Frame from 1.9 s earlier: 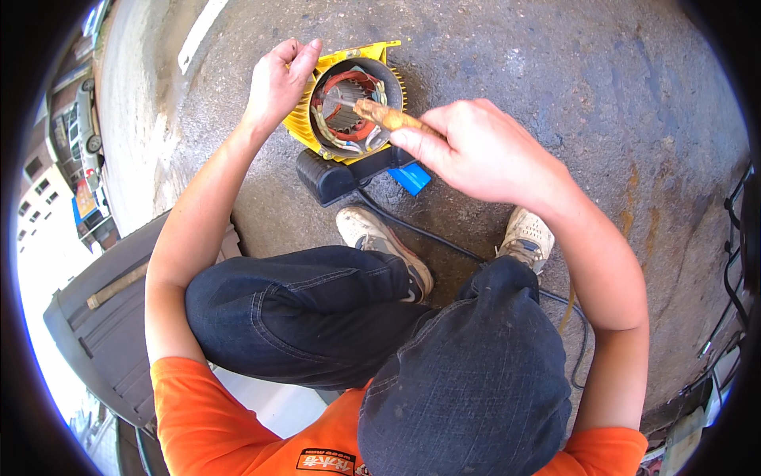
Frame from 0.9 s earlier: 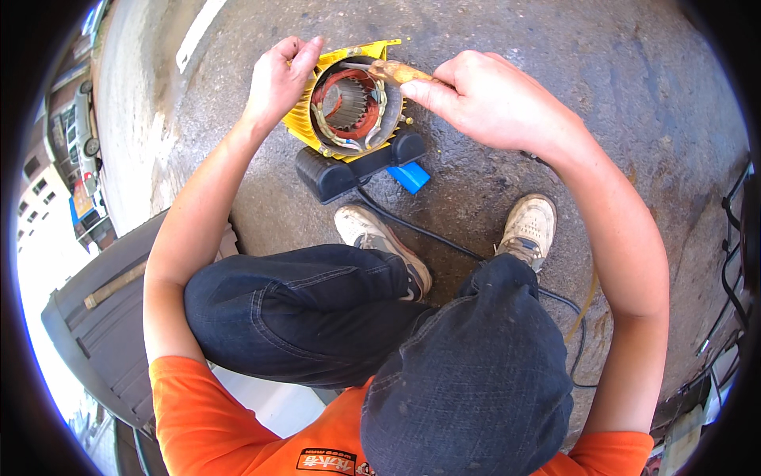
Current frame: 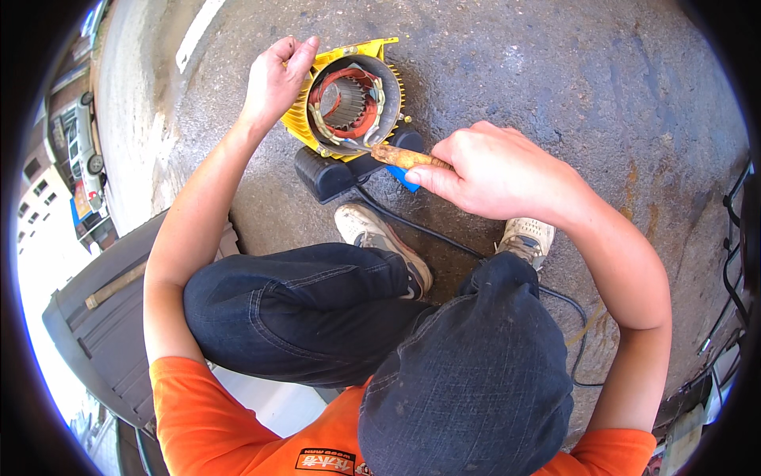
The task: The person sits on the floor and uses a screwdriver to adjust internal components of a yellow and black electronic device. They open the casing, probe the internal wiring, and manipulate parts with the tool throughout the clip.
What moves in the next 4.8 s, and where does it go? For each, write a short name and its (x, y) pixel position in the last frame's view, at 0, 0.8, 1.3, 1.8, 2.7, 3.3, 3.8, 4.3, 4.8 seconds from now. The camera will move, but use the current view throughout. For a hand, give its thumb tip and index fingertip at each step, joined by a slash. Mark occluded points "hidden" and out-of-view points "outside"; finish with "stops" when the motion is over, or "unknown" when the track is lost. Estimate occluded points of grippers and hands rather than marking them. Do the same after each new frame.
yellow finned electric motor housing: (345, 105) (345, 105) (358, 82) (371, 73) (370, 70) (364, 71) (364, 72) (368, 66) (371, 64)
orange-brown air blow gun with metal nozzle: (397, 156) (378, 99) (444, 65) (463, 62) (461, 69) (487, 110) (505, 115) (487, 126) (474, 131)
left hand: (318, 44)/(302, 65) (318, 43)/(305, 64) (385, 13)/(361, 16) (418, 17)/(392, 7) (310, 53)/(304, 71) (309, 56)/(304, 71) (311, 57)/(309, 74) (316, 46)/(315, 66) (319, 37)/(313, 61)
right hand: (419, 176)/(457, 184) (394, 124)/(433, 133) (458, 84)/(482, 110) (475, 81)/(499, 96) (467, 84)/(491, 106) (503, 107)/(494, 146) (516, 113)/(516, 147) (500, 124)/(501, 162) (480, 135)/(483, 174)

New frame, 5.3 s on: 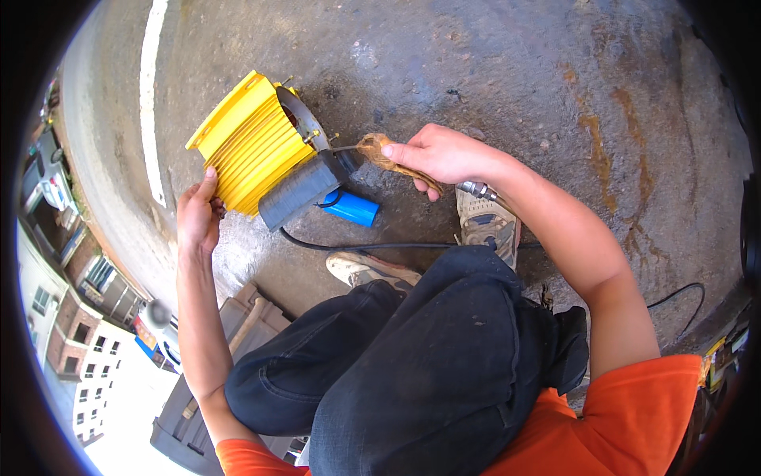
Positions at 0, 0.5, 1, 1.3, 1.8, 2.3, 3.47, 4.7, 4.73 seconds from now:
orange-brown air blow gun with metal nozzle: (379, 150) (367, 142) (357, 121) (344, 111) (339, 99) (332, 94) (358, 113) (368, 120) (371, 122)
right hand: (383, 149)/(415, 183) (371, 143)/(401, 173) (361, 123)/(385, 156) (348, 113)/(371, 145) (337, 102)/(370, 130) (333, 94)/(360, 123) (359, 118)/(397, 142) (380, 104)/(387, 150) (382, 105)/(389, 151)

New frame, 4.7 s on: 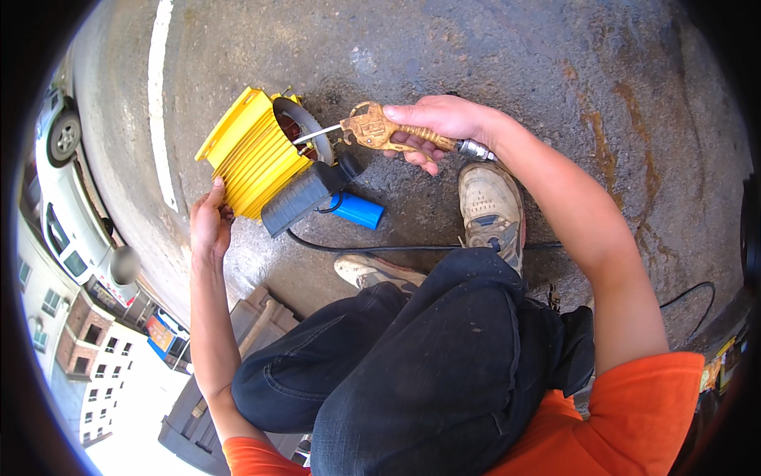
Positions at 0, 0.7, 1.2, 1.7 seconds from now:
orange-brown air blow gun with metal nozzle: (372, 126) (394, 138) (362, 114) (346, 104)
right hand: (382, 109)/(392, 155) (398, 128)/(426, 160) (372, 108)/(395, 144) (350, 100)/(376, 135)

